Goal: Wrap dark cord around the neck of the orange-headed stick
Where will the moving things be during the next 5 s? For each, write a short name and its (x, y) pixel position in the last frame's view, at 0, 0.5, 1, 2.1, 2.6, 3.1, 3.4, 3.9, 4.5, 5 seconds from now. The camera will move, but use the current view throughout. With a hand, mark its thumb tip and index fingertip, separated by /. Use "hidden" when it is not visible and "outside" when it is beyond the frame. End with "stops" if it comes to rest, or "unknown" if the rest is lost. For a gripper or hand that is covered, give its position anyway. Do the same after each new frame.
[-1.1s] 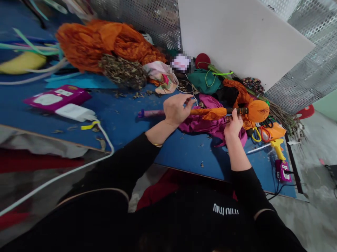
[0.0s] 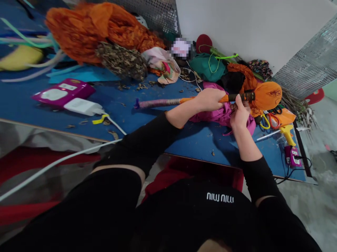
fabric-wrapped stick with orange head: (211, 100) (212, 100) (213, 99) (212, 99) (206, 99) (204, 101) (204, 104) (203, 102) (204, 100) (195, 92)
dark cord: (240, 97) (241, 96) (243, 96) (244, 91) (233, 94) (232, 97) (234, 103) (235, 103) (237, 105) (237, 99)
left hand: (219, 104)/(222, 103) (224, 104)/(220, 99) (225, 102)/(226, 95) (225, 98)/(231, 91) (223, 99)/(223, 97) (222, 101)/(222, 101) (221, 106)/(219, 104) (221, 106)/(220, 103) (221, 104)/(226, 103) (216, 99)/(222, 93)
right hand: (237, 95)/(238, 100) (240, 94)/(241, 100) (241, 93)/(242, 99) (252, 91)/(240, 103) (239, 87)/(233, 97) (232, 80)/(226, 94) (230, 75)/(230, 88) (243, 71)/(235, 85) (233, 80)/(234, 87) (269, 84)/(265, 91)

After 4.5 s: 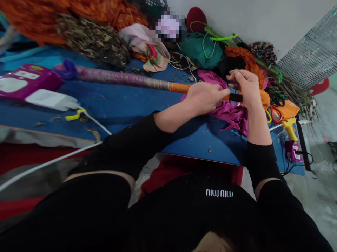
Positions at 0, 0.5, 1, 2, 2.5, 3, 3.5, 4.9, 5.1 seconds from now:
fabric-wrapped stick with orange head: (199, 91) (188, 80) (190, 75) (198, 81) (194, 83) (196, 87) (198, 87) (191, 71) (190, 69)
dark cord: (236, 97) (236, 89) (235, 70) (235, 67) (228, 76) (230, 84) (233, 88) (235, 64) (231, 57)
left hand: (218, 96)/(225, 94) (213, 89)/(220, 83) (210, 79)/(218, 71) (216, 78)/(218, 75) (215, 84)/(218, 83) (216, 90)/(218, 86) (217, 91)/(226, 86) (209, 74)/(216, 65) (208, 71)/(214, 62)
right hand: (233, 67)/(233, 75) (273, 72)/(269, 80) (216, 76)/(214, 79) (240, 70)/(227, 88) (232, 65)/(226, 81) (232, 66)/(224, 75) (233, 66)/(227, 77) (213, 79)/(215, 83) (215, 76)/(220, 90)

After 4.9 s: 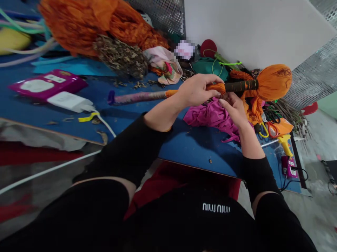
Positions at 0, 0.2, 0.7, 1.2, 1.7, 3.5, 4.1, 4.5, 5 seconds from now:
fabric-wrapped stick with orange head: (201, 89) (200, 87) (206, 94) (201, 96) (202, 102) (201, 93) (205, 95) (206, 97) (203, 100)
dark cord: (239, 86) (237, 82) (239, 88) (230, 91) (234, 101) hidden (238, 92) (239, 91) (231, 97)
left hand: (216, 93)/(222, 85) (215, 90)/(220, 83) (220, 96)/(225, 91) (220, 97)/(222, 94) (222, 104)/(222, 102) (219, 98)/(224, 92) (220, 98)/(226, 93) (220, 99)/(223, 92) (222, 102)/(222, 97)
right hand: (220, 97)/(220, 100) (223, 95)/(225, 106) (239, 89)/(230, 101) (234, 92)/(228, 102) (238, 91)/(232, 100) unknown

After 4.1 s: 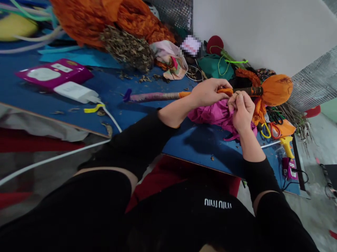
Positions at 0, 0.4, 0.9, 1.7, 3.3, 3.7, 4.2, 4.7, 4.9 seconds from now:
fabric-wrapped stick with orange head: (210, 92) (211, 95) (208, 97) (207, 103) (207, 90) (206, 86) (213, 96) (206, 96) (207, 97)
dark cord: (244, 91) (246, 90) (238, 95) (240, 106) hidden (245, 83) (246, 92) (237, 95) (237, 96)
left hand: (225, 96)/(231, 91) (225, 97)/(228, 91) (226, 100)/(226, 95) (225, 108)/(228, 101) (223, 96)/(230, 91) (224, 91)/(228, 86) (228, 98)/(229, 92) (225, 99)/(226, 96) (226, 99)/(227, 98)
right hand: (238, 92)/(229, 102) (245, 88)/(236, 102) (243, 91)/(237, 101) (244, 81)/(239, 94) unknown

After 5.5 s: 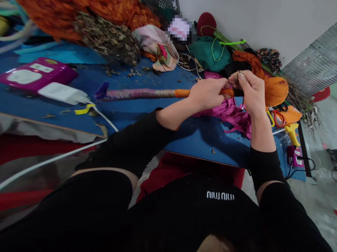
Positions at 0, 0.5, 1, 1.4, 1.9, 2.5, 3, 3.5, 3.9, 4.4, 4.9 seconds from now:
fabric-wrapped stick with orange head: (204, 92) (206, 94) (204, 92) (192, 80) (205, 74) (204, 75) (208, 84) (203, 89) (204, 91) (205, 94) (205, 94)
dark cord: (239, 91) (242, 98) (242, 97) (239, 90) (248, 65) (247, 62) (246, 74) (234, 82) (235, 84) (238, 91) (240, 97)
left hand: (224, 97)/(226, 90) (226, 100)/(235, 93) (225, 99)/(233, 95) (218, 90)/(223, 84) (221, 76)/(226, 69) (223, 77)/(226, 71) (225, 85)/(228, 80) (224, 90)/(225, 89) (224, 92)/(227, 92) (227, 97)/(228, 97) (225, 100)/(230, 90)
right hand: (236, 70)/(231, 82) (236, 71)/(234, 85) (239, 71)/(235, 79) (284, 75)/(281, 84) (238, 84)/(238, 82) (246, 79)/(232, 92) (242, 78)/(229, 93) (246, 76)/(236, 87) (249, 70)/(239, 85) (243, 67)/(235, 77) (235, 71)/(234, 83)

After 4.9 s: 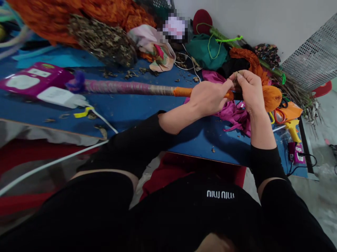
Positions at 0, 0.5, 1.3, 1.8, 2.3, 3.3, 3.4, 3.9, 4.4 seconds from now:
fabric-wrapped stick with orange head: (203, 93) (200, 89) (195, 80) (202, 76) (201, 81) (198, 85) (198, 86) (200, 91) (203, 92)
dark cord: (238, 94) (238, 95) (240, 82) (242, 71) (239, 70) (231, 78) (230, 79) (235, 87) (240, 91)
left hand: (223, 98)/(229, 87) (222, 95)/(227, 91) (215, 90)/(218, 86) (217, 80)/(221, 74) (219, 82)/(222, 76) (220, 86)/(221, 83) (220, 86)/(221, 84) (222, 93)/(222, 91) (225, 97)/(229, 87)

